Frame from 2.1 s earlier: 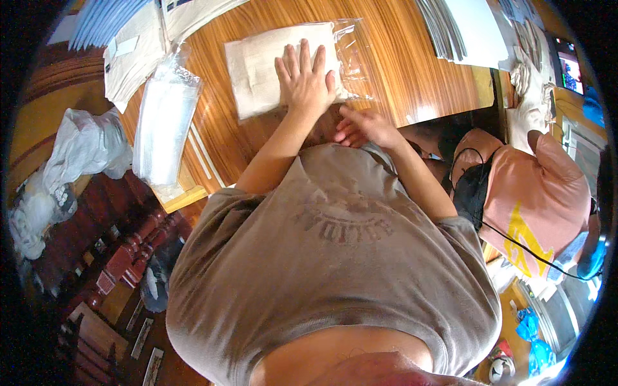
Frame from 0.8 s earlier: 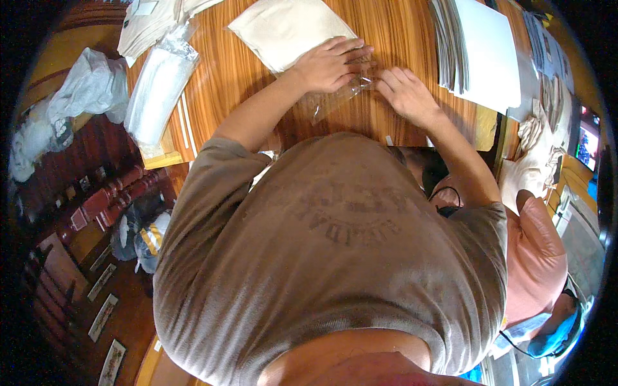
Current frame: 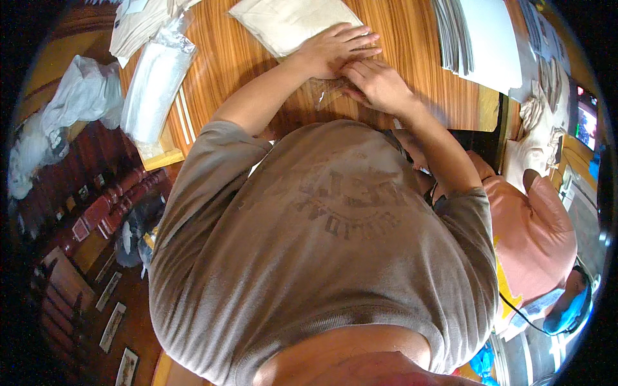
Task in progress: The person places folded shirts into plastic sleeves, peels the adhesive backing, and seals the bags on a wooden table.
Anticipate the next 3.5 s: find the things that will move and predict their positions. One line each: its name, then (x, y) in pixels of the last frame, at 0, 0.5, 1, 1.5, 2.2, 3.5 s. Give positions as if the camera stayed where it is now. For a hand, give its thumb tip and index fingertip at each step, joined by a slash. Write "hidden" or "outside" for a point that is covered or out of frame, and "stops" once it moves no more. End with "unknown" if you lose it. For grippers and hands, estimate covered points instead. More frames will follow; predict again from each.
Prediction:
cream shirt in clear plastic bag: (295, 21) (306, 20) (311, 25) (311, 26) (311, 29) (313, 51)
left hand: (348, 65)/(379, 51) (359, 67)/(385, 56) (363, 69)/(385, 60) (360, 65)/(383, 57) (360, 66)/(382, 56) (274, 66)/(285, 69)
right hand: (350, 89)/(353, 76) (360, 107)/(354, 96) (346, 114)/(340, 101) (336, 98)/(341, 94) (333, 118)/(325, 109) (359, 57)/(357, 61)

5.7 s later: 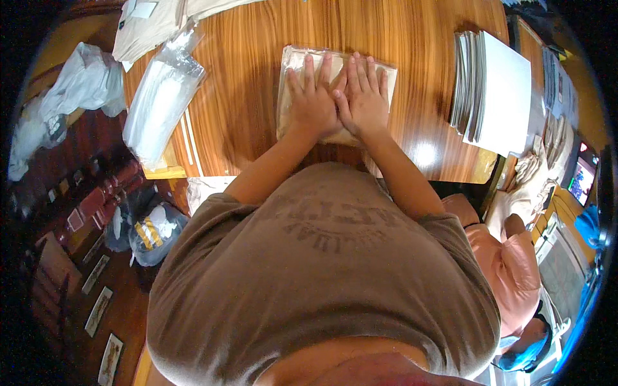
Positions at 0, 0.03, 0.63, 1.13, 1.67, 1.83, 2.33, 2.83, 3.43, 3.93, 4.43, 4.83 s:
cream shirt in clear plastic bag: (336, 96) (337, 97) (331, 109) (312, 104) (298, 100) (284, 112) outside outside outside stops
folded cream shirt with hang tags: (147, 21) (147, 21) (147, 21) (147, 21) (147, 21) (147, 21) (147, 21) (147, 21) (147, 21) (159, 7) (153, 8) outside
left hand: (345, 98)/(347, 66) (346, 98)/(347, 67) (295, 96)/(292, 89) (271, 101)/(276, 94) (265, 95)/(238, 76) (254, 110)/(229, 99) outside outside (151, 97)/(143, 91) (150, 35)/(138, 36) (164, 30)/(176, 19) (183, 5)/outside
right hand: (334, 90)/(353, 58) (335, 90)/(353, 58) (376, 112)/(395, 101) (373, 125)/(362, 108) (317, 139)/(323, 111) (329, 109)/(350, 82) outside outside (238, 42)/(243, 39) outside outside outside

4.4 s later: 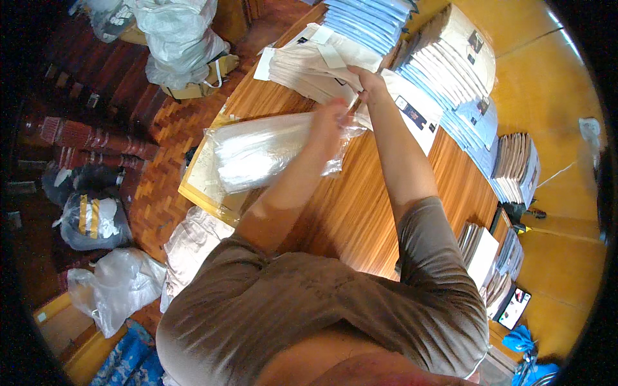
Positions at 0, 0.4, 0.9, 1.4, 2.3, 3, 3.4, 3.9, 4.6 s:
folded cream shirt with hang tags: (326, 60) (357, 84) (394, 222) (378, 242) (386, 253) (379, 246) stops
left hand: (337, 100)/(343, 98) (337, 82)/(355, 73) (353, 184)/(374, 191) (343, 205)/(339, 201) (366, 211)/(364, 206) (368, 248)/(384, 234) (353, 233)/(364, 206) (345, 238)/(363, 206) (342, 236)/(362, 201)
right hand: (348, 62)/(352, 67) (376, 98)/(385, 96) (402, 238)/(407, 230) (408, 237)/(421, 231) (391, 202)/(394, 185) (398, 238)/(403, 233) (395, 243)/(404, 229) (385, 248)/(392, 235) (371, 250)/(378, 236)

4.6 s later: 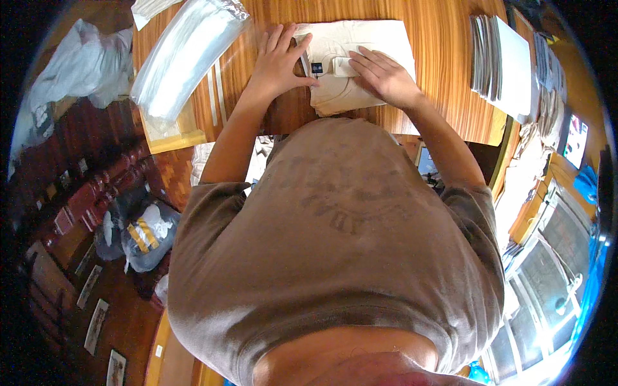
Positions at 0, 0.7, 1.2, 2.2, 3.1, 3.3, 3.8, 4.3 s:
folded cream shirt with hang tags: (357, 66) (357, 55) (357, 46) (357, 66) stops
clear plastic sleeve: hidden hidden hidden hidden (210, 44) (214, 37) outside outside
left hand: (317, 82)/(311, 35) (319, 83)/(300, 37) (324, 61)/(312, 64) (316, 114)/(317, 123) (238, 2)/outside (234, 2)/outside outside outside
right hand: (360, 81)/(354, 61) (389, 47)/(398, 28) (387, 57)/(398, 56) (386, 116)/(390, 118) outside outside outside unknown

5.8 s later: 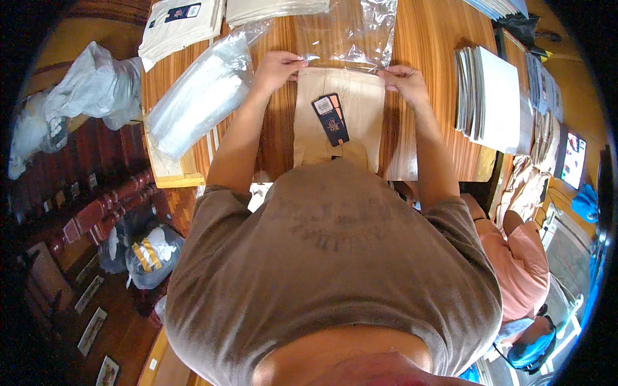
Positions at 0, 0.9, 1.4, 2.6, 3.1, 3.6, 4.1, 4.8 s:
folded cream shirt with hang tags: (340, 118) (340, 118) (337, 120) (326, 122) (333, 122) (321, 84) (328, 111) (361, 99)
clear plastic sleeve: (348, 31) (339, 85) (339, 101) (327, 114) (334, 118) (320, 81) (331, 111) (362, 95)
left hand: (306, 63)/(303, 63) (297, 133)/(294, 132) (296, 152)/(290, 138) (295, 147)/(296, 142) (298, 170)/(296, 164) (371, 157)/(376, 151) (325, 153)/(335, 137) (351, 80)/(341, 56)
right hand: (380, 72)/(381, 73) (376, 142)/(379, 140) (375, 157)/(379, 150) (366, 143)/(369, 134) (369, 173)/(372, 174) (347, 101)/(349, 116) (360, 134)/(353, 151) (392, 102)/(382, 97)

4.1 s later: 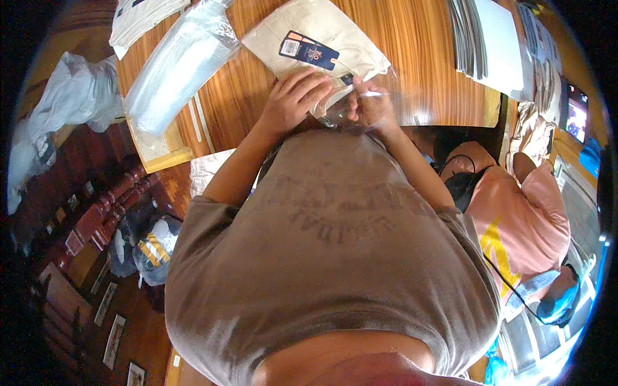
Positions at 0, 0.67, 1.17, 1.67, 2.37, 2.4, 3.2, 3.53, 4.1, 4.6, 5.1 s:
folded cream shirt with hang tags: (315, 53) (346, 35) (327, 9) (330, 13) (336, 17) (337, 20) (342, 28) (343, 29) (340, 28) (343, 32) (346, 34)
clear plastic sleeve: (319, 58) (350, 36) (332, 24) (335, 26) (340, 29) (340, 29) (345, 37) (346, 39) (343, 37) (346, 40) (347, 41)
left hand: (318, 102)/(326, 83) (336, 20)/outside (356, 58)/(363, 37) (376, 70)/(386, 60) (369, 54)/(391, 47) (366, 56)/(388, 49) (365, 63)/(391, 53) (361, 63)/(390, 55) (358, 65)/(387, 55) (369, 69)/(394, 58) (370, 68)/(392, 56)
right hand: (354, 79)/(349, 98) (384, 42)/(372, 38) (381, 68)/(384, 59) (401, 87)/(398, 80) (384, 85)/(381, 76) (383, 86)/(380, 77) (368, 107)/(362, 98) (354, 98)/(348, 87) (336, 97)/(338, 84) (349, 113)/(341, 104) (336, 109)/(326, 98)

